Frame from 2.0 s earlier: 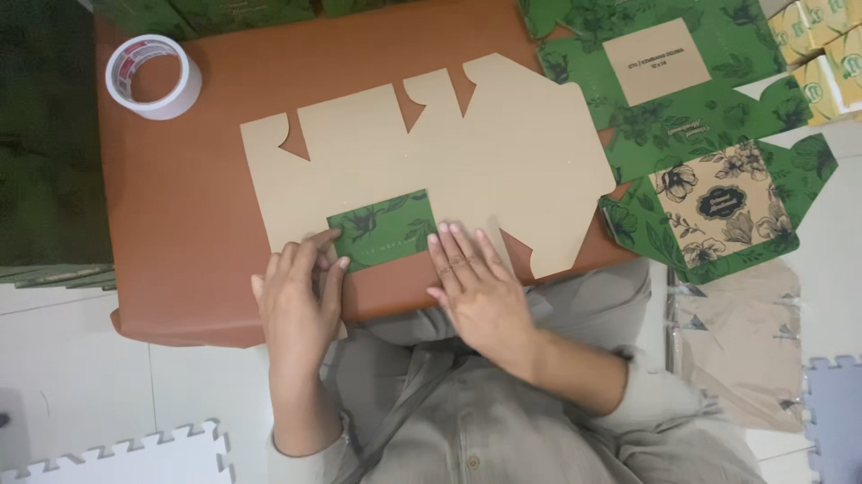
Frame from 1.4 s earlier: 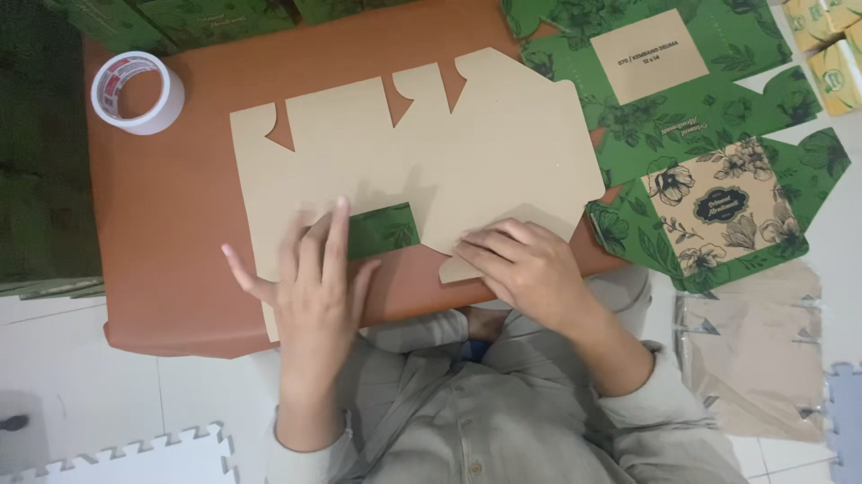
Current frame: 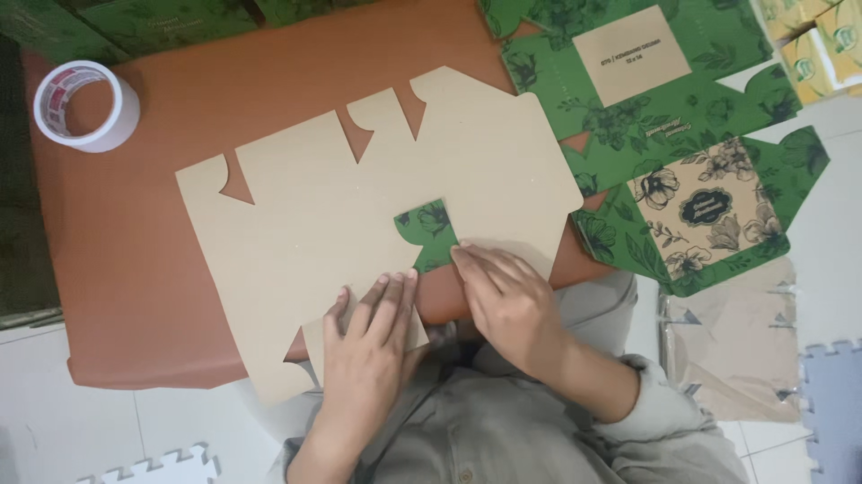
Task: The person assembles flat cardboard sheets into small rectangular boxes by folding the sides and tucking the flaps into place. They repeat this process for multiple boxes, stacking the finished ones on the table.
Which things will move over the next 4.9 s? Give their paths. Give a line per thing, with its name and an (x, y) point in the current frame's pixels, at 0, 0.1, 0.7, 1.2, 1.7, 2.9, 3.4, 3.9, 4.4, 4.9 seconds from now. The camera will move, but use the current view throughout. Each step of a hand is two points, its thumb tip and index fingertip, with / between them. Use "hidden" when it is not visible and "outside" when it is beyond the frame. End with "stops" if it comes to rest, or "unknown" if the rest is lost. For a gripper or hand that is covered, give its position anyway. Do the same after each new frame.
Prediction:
tan and green cardboard box blank: (384, 215) (384, 217) (360, 232) (346, 225) (347, 224) (341, 225) (340, 227) (343, 225) (337, 224) (351, 215)
left hand: (421, 333)/(411, 275) (389, 323)/(412, 279) (336, 342)/(370, 251) (435, 308)/(437, 278) (421, 313)/(416, 288) (218, 370)/(210, 339) (216, 346)/(207, 357) (212, 335)/(198, 349) (203, 334)/(193, 343) (176, 345)/(174, 319)
right hand: (470, 271)/(456, 252) (462, 298)/(447, 267) (507, 282)/(473, 269) (477, 241)/(485, 185) (404, 335)/(414, 260) (270, 367)/(236, 332) (247, 335)/(246, 329) (236, 320)/(235, 290) (247, 358)/(236, 333) (221, 368)/(184, 340)

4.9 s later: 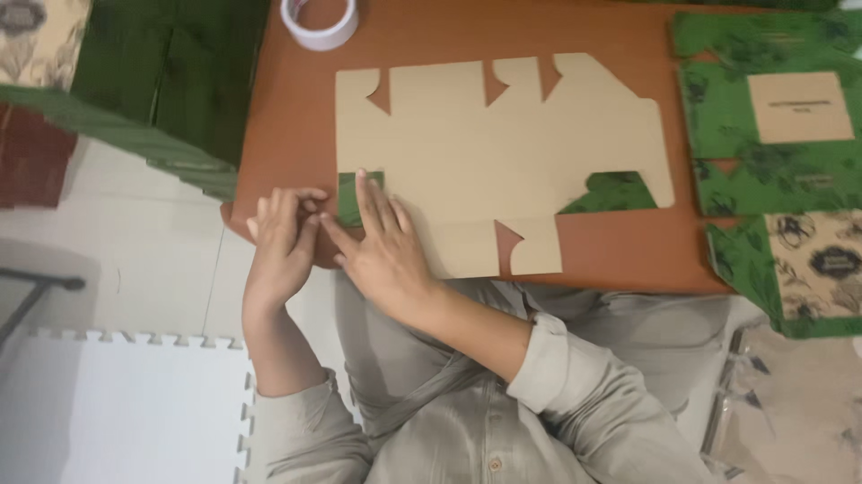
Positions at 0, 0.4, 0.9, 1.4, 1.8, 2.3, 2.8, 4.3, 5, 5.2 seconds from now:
tan and green cardboard box blank: (494, 164) (493, 171) (442, 230) (520, 154) (507, 149) (498, 146) (502, 144) (493, 157) (493, 153) (482, 151)
left hand: (315, 222)/(322, 200) (296, 241)/(280, 177) (345, 308)/(362, 308) (581, 248)/(577, 251) (588, 245)/(591, 234) (589, 221)/(586, 217) (581, 223)/(580, 217) (498, 244)/(530, 238) (499, 241)/(536, 230) (483, 239)/(528, 219)
right hand: (341, 255)/(327, 218) (361, 225)/(337, 178) (523, 306)/(494, 309) (710, 261)/(708, 197) (633, 258)/(606, 238) (620, 231)/(654, 192) (611, 238)/(614, 205) (513, 257)/(519, 248) (475, 310)/(493, 312) (463, 315)/(469, 313)

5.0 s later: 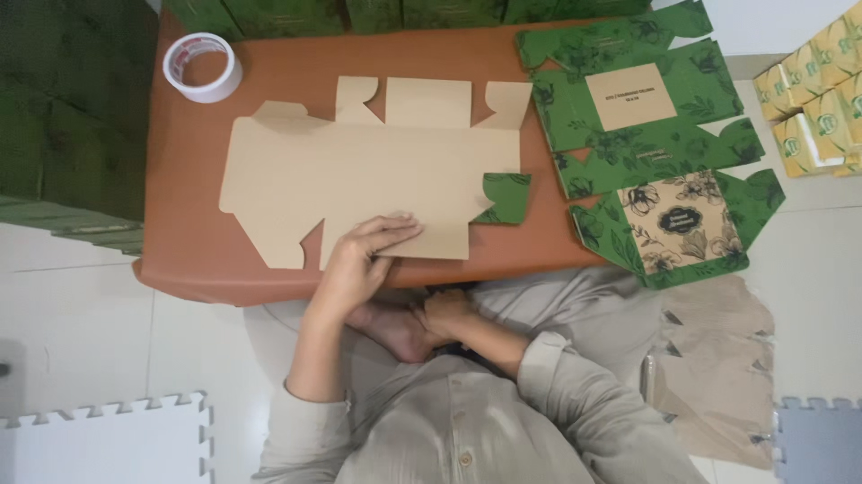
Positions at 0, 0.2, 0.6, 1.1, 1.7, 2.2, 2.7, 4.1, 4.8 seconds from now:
tan and green cardboard box blank: (373, 172) (365, 171) (366, 165) (364, 165) (366, 167) (363, 165) (360, 189) (357, 185) (369, 193)
left hand: (395, 249)/(423, 234) (382, 250)/(415, 225) (382, 237)/(408, 223) (388, 215)/(371, 190) (386, 204)/(372, 190) (313, 237)/(333, 198) (348, 268)/(356, 244) (328, 236)/(319, 236) (263, 268)/(266, 260)
right hand: (412, 317)/(432, 316) (392, 324)/(400, 320) (436, 251)/(435, 216) (444, 203)/(450, 164) (437, 242)/(422, 220) (389, 220)/(390, 168) (414, 289)/(420, 261) (351, 263)/(332, 246) (328, 280)/(311, 260)

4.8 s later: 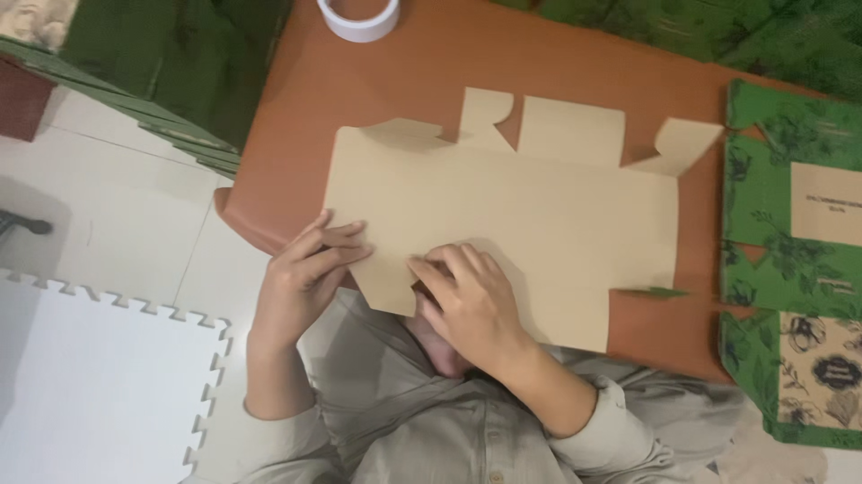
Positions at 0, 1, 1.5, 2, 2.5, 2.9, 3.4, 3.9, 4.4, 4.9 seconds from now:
tan and green cardboard box blank: (501, 218) (506, 210) (504, 211) (495, 201) (530, 170) (520, 184) (519, 169) (507, 172) (511, 166) (511, 164)
left hand: (360, 259)/(368, 255) (347, 231)/(342, 230) (329, 230)/(344, 220) (330, 214)/(341, 211) (396, 69)/outside (514, 336)/(516, 333) (462, 324)/(467, 323) (449, 274)/(428, 262) (492, 317)/(507, 281) (485, 316)/(501, 274)
right hand: (418, 292)/(410, 266) (400, 272)/(405, 245) (342, 287)/(336, 234) (607, 325)/(639, 261) (516, 346)/(532, 287) (601, 368)/(614, 274) (584, 307)/(562, 286) (575, 263)/(577, 229) (490, 328)/(506, 257) (523, 323)/(539, 255)

